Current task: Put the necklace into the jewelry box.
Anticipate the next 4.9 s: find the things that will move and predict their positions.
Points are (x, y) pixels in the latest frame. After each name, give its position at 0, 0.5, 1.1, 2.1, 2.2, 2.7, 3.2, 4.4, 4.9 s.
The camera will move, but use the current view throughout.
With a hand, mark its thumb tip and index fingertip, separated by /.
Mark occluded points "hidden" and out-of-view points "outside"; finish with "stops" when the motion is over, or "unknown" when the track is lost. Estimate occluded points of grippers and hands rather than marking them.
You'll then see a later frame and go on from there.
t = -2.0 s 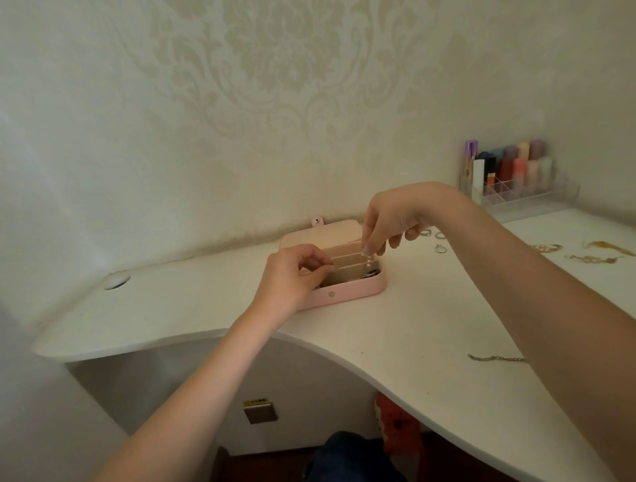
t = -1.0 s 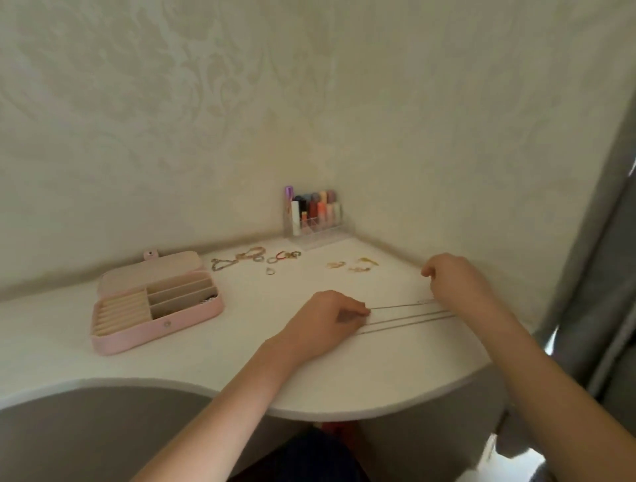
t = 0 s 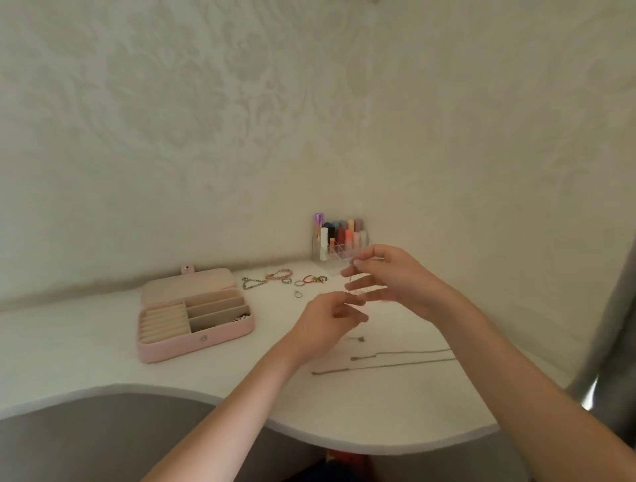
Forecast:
thin chain necklace: (351, 293) (245, 259) (208, 252) (217, 284) (215, 285) (228, 312) hidden hidden hidden
pair of long chain necklaces: (399, 359) (399, 359) (399, 359) (399, 359) (399, 359) (399, 359) (399, 359) (415, 342) (400, 341)
left hand: (359, 314)/(366, 304) (205, 308)/(213, 305) (196, 289)/(206, 289) (201, 289)/(204, 291) (198, 295)/(199, 299) (207, 312)/(214, 313) (303, 324)/(305, 312) (348, 334)/(349, 341) (341, 336)/(336, 350)
right hand: (354, 262)/(351, 262) (250, 214)/(247, 212) (212, 204)/(208, 203) (208, 268)/(202, 266) (225, 278)/(217, 275) (245, 305)/(240, 303) (335, 307)/(326, 311) (497, 335)/(487, 334) (462, 314)/(458, 311)

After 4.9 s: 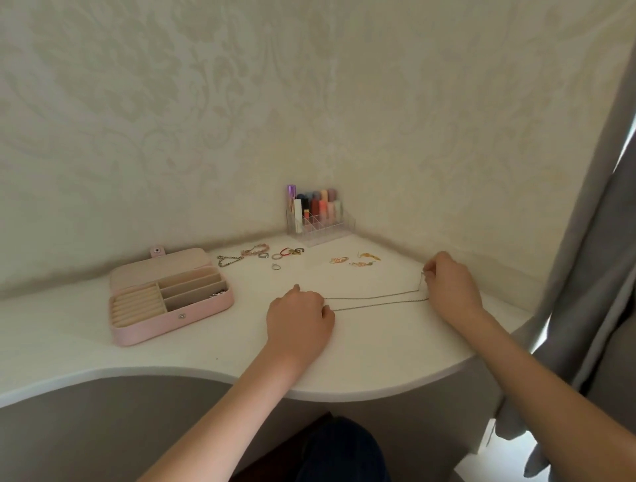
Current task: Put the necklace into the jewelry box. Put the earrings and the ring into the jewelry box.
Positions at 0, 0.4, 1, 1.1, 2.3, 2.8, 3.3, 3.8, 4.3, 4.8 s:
pink jewelry box: (170, 297) (170, 297) (170, 297) (170, 297) (170, 297) (170, 297) (170, 297) (170, 297) (176, 295) (183, 288)
pair of long chain necklaces: (378, 300) (304, 292) (218, 229) (201, 234) (190, 229) (188, 251) (194, 292) (197, 305) hidden hidden
silver ring: (276, 266) (276, 266) (276, 266) (276, 266) (276, 266) (276, 266) (276, 266) (276, 265) (256, 266) (197, 266)
left hand: (320, 300)/(317, 314) (321, 245)/(312, 221) (195, 285)/(198, 291) (178, 287)/(183, 292) (175, 291)/(186, 286) (186, 267)/(182, 256) (184, 289)/(191, 277) (153, 275)/(130, 268) (158, 269)/(135, 280) (156, 258)/(147, 267)
right hand: (434, 270)/(429, 268) (308, 217)/(305, 213) (245, 176)/(243, 172) (231, 173)/(230, 169) (185, 164)/(185, 161) (176, 205)/(174, 205) (211, 279)/(209, 278) (269, 266)/(281, 261) (254, 270)/(258, 267) (192, 266)/(194, 265)

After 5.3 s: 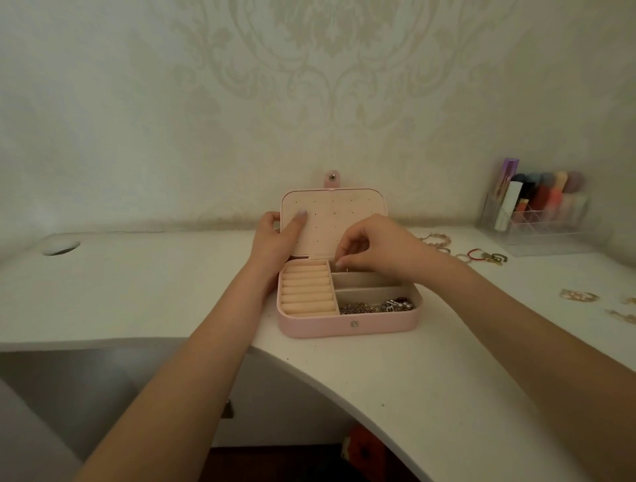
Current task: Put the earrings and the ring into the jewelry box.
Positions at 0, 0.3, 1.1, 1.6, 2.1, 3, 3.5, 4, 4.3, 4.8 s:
wide silver ring: hidden hidden (406, 208) (346, 264) hidden hidden hidden hidden hidden hidden
thin band ring: (462, 257) (462, 257) (462, 257) (458, 259) (454, 260) (357, 252) hidden hidden hidden hidden
dark ring: (499, 257) (499, 257) (499, 257) (499, 257) (499, 257) (499, 257) (501, 257) (502, 257) (489, 240) (357, 264)
right hand: (335, 266)/(336, 264) (368, 232)/(366, 229) (397, 222)/(409, 209) (352, 265)/(350, 259) (453, 262)/(452, 249) (360, 254)/(330, 243) (404, 240)/(383, 235) (497, 247)/(489, 245) (494, 234)/(475, 220) (352, 271)/(337, 255)

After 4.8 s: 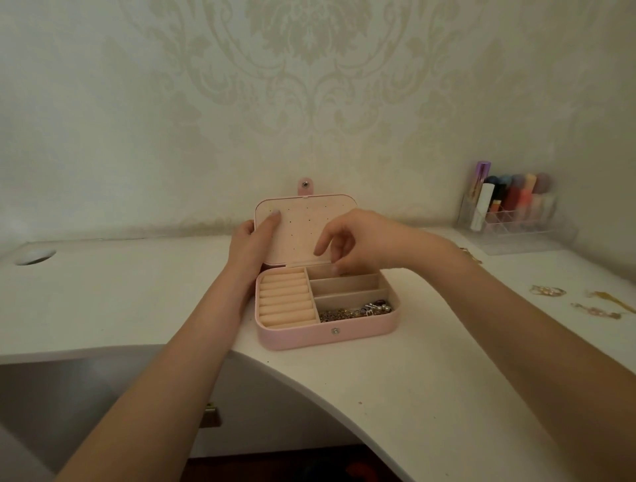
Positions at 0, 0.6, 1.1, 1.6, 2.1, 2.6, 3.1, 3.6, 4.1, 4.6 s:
pink jewelry box: (321, 278) (320, 282) (321, 285) (329, 294) stops
silver chain bracelet: (377, 247) (373, 247) (364, 229) (325, 221) (355, 281) (344, 283) hidden hidden hidden hidden
pink beaded bracelet: (412, 241) (412, 241) (412, 241) (412, 241) (412, 241) (412, 241) (403, 245) (393, 248) (322, 230) (344, 268)
left hand: (277, 209)/(279, 223) (266, 219)/(263, 238) (257, 222)/(253, 218) (322, 237)/(319, 225) (338, 280)/(337, 285) (317, 277)/(326, 283) (319, 276)/(319, 295) (320, 274)/(320, 291) (338, 246)/(341, 240) (324, 263)/(327, 266)
right hand: (333, 273)/(317, 258) (383, 252)/(373, 255) (369, 204)/(365, 202) (335, 208)/(335, 199) (386, 269)/(377, 275) (373, 266)/(360, 261) (402, 236)/(400, 214) (403, 248)/(391, 244) (330, 222)/(312, 202) (362, 259)/(342, 248)

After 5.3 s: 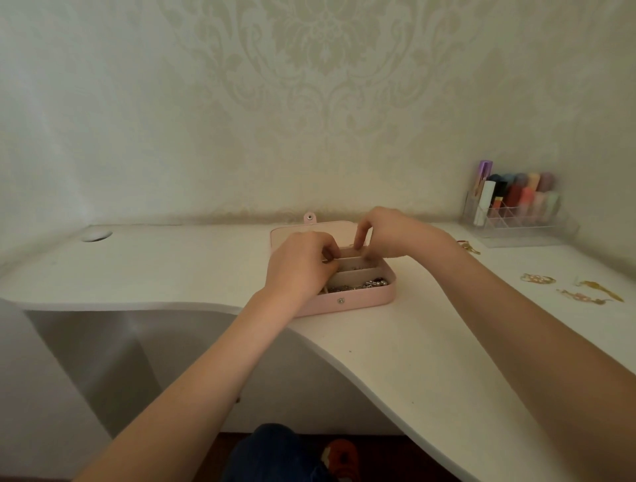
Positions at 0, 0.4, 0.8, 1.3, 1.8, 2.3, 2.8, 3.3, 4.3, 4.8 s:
red cord bracelet: (467, 245) (463, 246) (459, 247) (436, 254) (428, 248) (370, 221) (340, 216) (354, 231) hidden hidden
left hand: (332, 256)/(341, 256) (316, 258)/(336, 258) (315, 259)/(335, 257) (315, 258)/(335, 258) (315, 259)/(334, 258) (338, 243)/(338, 229) (325, 225)/(330, 232) (343, 252)/(347, 247) (316, 251)/(319, 248) (350, 258)/(321, 246)
right hand: (365, 253)/(352, 249) (448, 240)/(440, 232) (462, 247)/(452, 231) (432, 249)/(430, 225) (435, 246)/(426, 243) (374, 204)/(368, 187) (354, 207)/(339, 184) (360, 209)/(352, 183) (380, 225)/(379, 225) (553, 268)/(549, 266)

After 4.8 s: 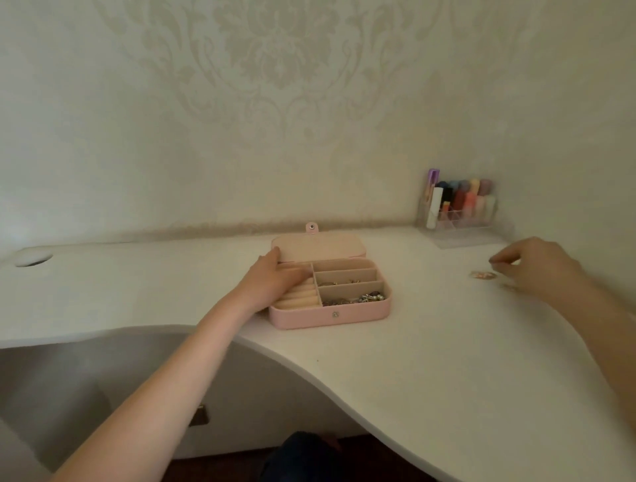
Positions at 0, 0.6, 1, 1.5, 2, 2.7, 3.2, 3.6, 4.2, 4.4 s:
gold dangling earrings: (483, 275) (478, 267) (422, 255) (410, 251) (397, 251) stops
left hand: (315, 267)/(285, 256) (352, 262)/(327, 239) (425, 257)/(416, 240) (408, 254)/(407, 252) (388, 235)/(392, 240) (386, 238)/(386, 240) (384, 244)/(389, 240) (383, 241)/(386, 239) (386, 244)/(388, 242) (386, 243)/(391, 242)
right hand: (494, 265)/(491, 263) (467, 259)/(474, 260) (420, 248)/(423, 247) (410, 246)/(410, 243) (401, 254)/(395, 244) (403, 252)/(402, 247) (405, 250)/(398, 238) (392, 263)/(393, 247) (413, 255)/(401, 258) (418, 253)/(406, 258)

